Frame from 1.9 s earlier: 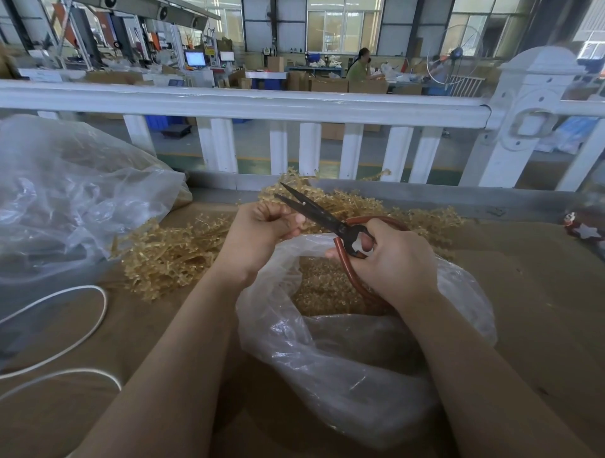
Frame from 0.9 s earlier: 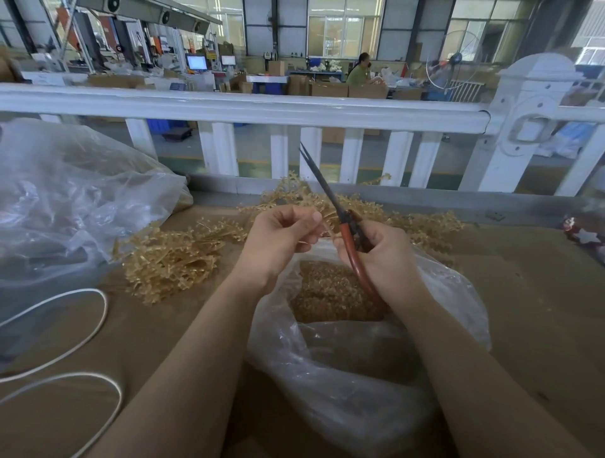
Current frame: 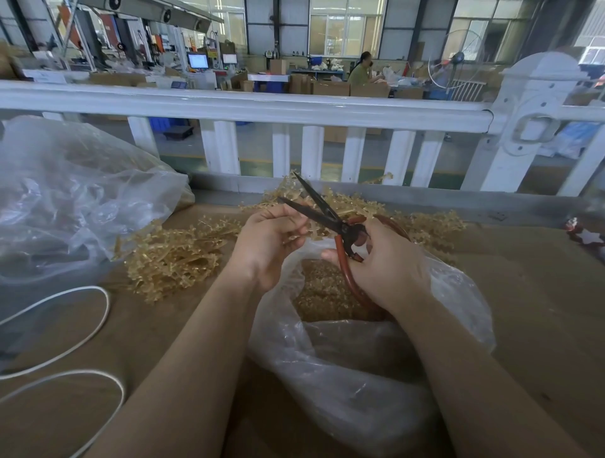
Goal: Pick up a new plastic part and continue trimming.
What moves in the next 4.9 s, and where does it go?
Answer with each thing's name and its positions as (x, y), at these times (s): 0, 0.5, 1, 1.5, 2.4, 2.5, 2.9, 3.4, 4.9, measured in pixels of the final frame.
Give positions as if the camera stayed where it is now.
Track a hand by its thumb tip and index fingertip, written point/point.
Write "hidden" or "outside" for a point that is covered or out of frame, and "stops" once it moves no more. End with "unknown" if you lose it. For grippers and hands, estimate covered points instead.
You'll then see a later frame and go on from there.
red-handled scissors: (344, 229) (343, 230) (346, 230) (347, 231) (347, 231) (347, 231) (346, 231) (346, 229) (377, 199)
golden plastic sprig: (315, 225) (319, 224) (323, 219) (326, 219) (327, 220) (327, 220) (325, 220) (325, 221) (337, 217)
left hand: (303, 220)/(306, 220) (309, 219)/(310, 217) (313, 220)/(315, 219) (301, 212)/(310, 214) (303, 213)/(314, 216) (304, 214)/(313, 218) (297, 203)/(302, 208) (300, 207)/(304, 209) (341, 234)/(342, 229)
right hand: (321, 248)/(350, 233) (320, 247)/(352, 237) (324, 245)/(355, 238) (327, 245)/(357, 241) (328, 247)/(358, 248) (327, 248)/(358, 249) (328, 246)/(361, 251) (329, 247)/(355, 248) (351, 213)/(347, 220)

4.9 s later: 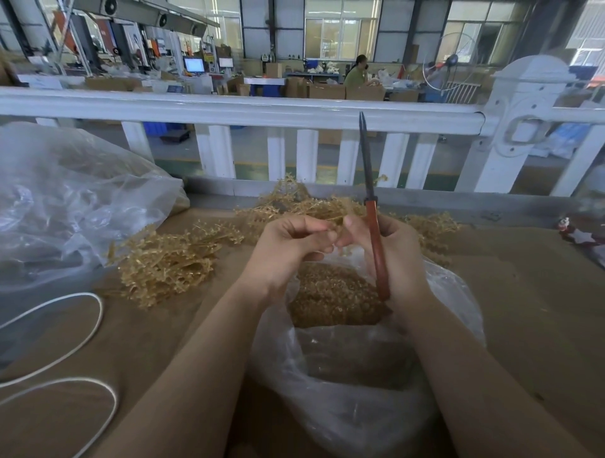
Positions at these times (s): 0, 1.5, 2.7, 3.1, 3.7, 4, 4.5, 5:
red-handled scissors: (371, 202) (338, 222) (339, 231) stops
golden plastic sprig: (331, 220) (287, 223) (255, 198) (253, 199) (259, 197) (262, 199) (263, 201) (265, 204)
left hand: (335, 237)/(336, 232) (317, 236)/(327, 234) (298, 218)/(300, 224) (300, 216)/(297, 212) (302, 216)/(308, 213) (306, 218)/(310, 213) (303, 214)/(310, 215) (307, 220)/(311, 210)
right hand: (344, 216)/(341, 223) (326, 239)/(334, 225) (317, 252)/(346, 239) (315, 251)/(352, 246) (319, 248)/(350, 241) (321, 248)/(351, 239) (322, 249)/(359, 250) (321, 250)/(348, 242)

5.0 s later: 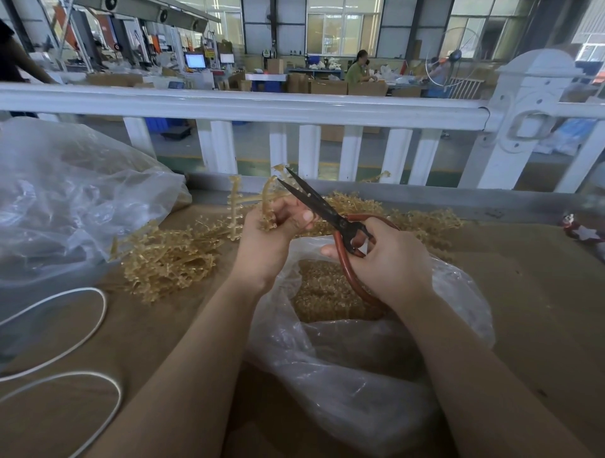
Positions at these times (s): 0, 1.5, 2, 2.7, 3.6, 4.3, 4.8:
red-handled scissors: (344, 227) (360, 205) (358, 207) (339, 229) (338, 229) (343, 225) (341, 231)
golden plastic sprig: (267, 199) (315, 208) (327, 222) (296, 231) (296, 240) (295, 238) (300, 242)
left hand: (308, 215)/(313, 206) (274, 186)/(300, 193) (328, 238)/(327, 229) (294, 209)/(303, 218) (300, 218)/(308, 224) (295, 210)/(305, 209) (304, 221)/(305, 211)
right hand: (322, 246)/(350, 237) (344, 226)/(344, 233) (338, 227)/(339, 235) (316, 246)/(341, 232) (319, 245)/(345, 234) (321, 239)/(351, 230) (319, 248)/(347, 234)

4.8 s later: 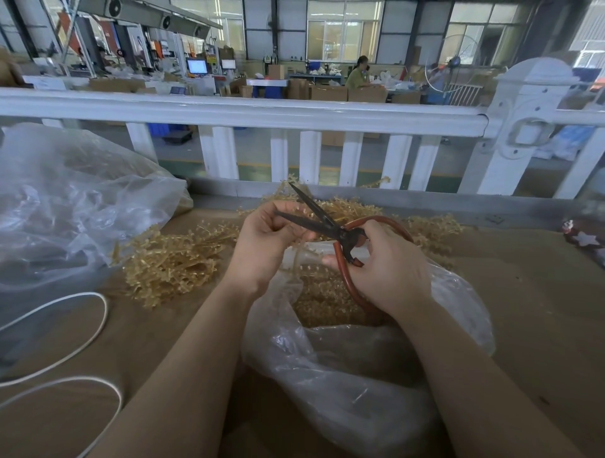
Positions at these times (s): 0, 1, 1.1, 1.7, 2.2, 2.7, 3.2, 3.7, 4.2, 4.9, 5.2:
red-handled scissors: (343, 236) (342, 240) (342, 239) (342, 238) (342, 238) (346, 223) (394, 200) (375, 205) (344, 235) stops
golden plastic sprig: (302, 247) (301, 250) (301, 250) (306, 251) (306, 251) (319, 246) (341, 214) (308, 210) (295, 196) stops
left hand: (307, 226)/(307, 217) (294, 225)/(308, 222) (297, 227)/(309, 225) (303, 224)/(311, 220) (301, 224)/(312, 222) (322, 222)/(314, 204) (341, 244)/(342, 238) (323, 224)/(325, 228) (308, 221)/(311, 223) (305, 223)/(307, 220) (309, 220)/(310, 215)
right hand: (321, 253)/(349, 239) (321, 252)/(344, 241) (320, 252)/(345, 242) (322, 254)/(348, 244) (322, 252)/(343, 243) (326, 248)/(331, 249) (361, 212)/(357, 227) (351, 213)/(354, 232) (325, 252)/(343, 232) (322, 251)/(353, 245) (324, 249)/(355, 248)

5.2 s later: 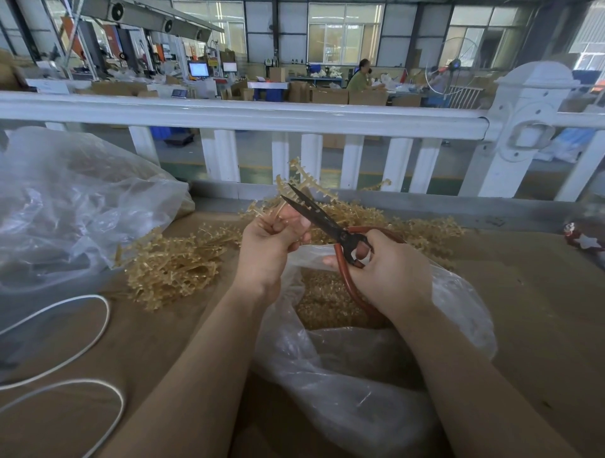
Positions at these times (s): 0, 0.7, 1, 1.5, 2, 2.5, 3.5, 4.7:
golden plastic sprig: (294, 198) (299, 201) (300, 200) (304, 204) (311, 205) (306, 210) (308, 216) (302, 239)
left hand: (309, 223)/(310, 219) (313, 226)/(315, 225) (315, 226)/(316, 224) (318, 232)/(314, 230) (308, 217)/(313, 221) (312, 226)/(317, 227) (307, 229)/(306, 209) (303, 229)/(300, 225)

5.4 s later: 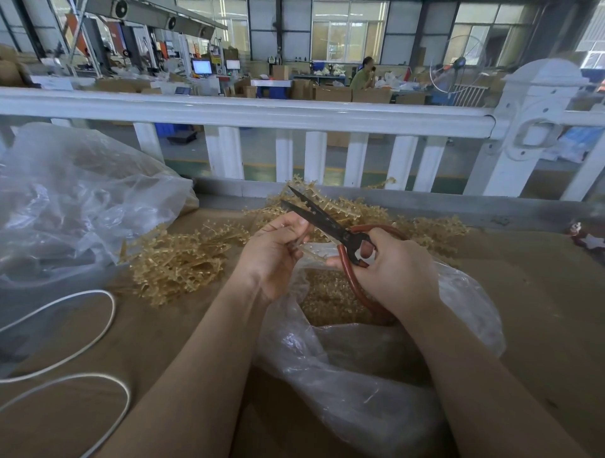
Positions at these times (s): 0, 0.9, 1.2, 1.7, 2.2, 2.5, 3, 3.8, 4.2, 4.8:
red-handled scissors: (350, 240) (352, 239) (351, 238) (350, 239) (349, 238) (354, 224) (388, 206) (354, 227) (349, 234) (348, 237)
golden plastic sprig: (310, 236) (316, 235) (316, 235) (319, 234) (320, 229) (319, 229) (341, 214) (309, 196) (295, 196) (296, 201)
left hand: (311, 224)/(306, 222) (315, 226)/(310, 221) (304, 217)/(314, 224) (308, 216)/(314, 221) (302, 216)/(307, 220) (301, 216)/(306, 218) (332, 225)/(332, 230) (302, 212)/(307, 208) (298, 214)/(299, 206) (307, 220)/(311, 209)
right hand: (326, 254)/(358, 248) (328, 254)/(353, 245) (330, 248)/(354, 240) (328, 255)/(353, 245) (327, 258)/(347, 246) (329, 240)/(341, 251) (359, 224)/(363, 240) (331, 242)/(343, 234) (330, 250)/(345, 237) (326, 249)/(355, 242)

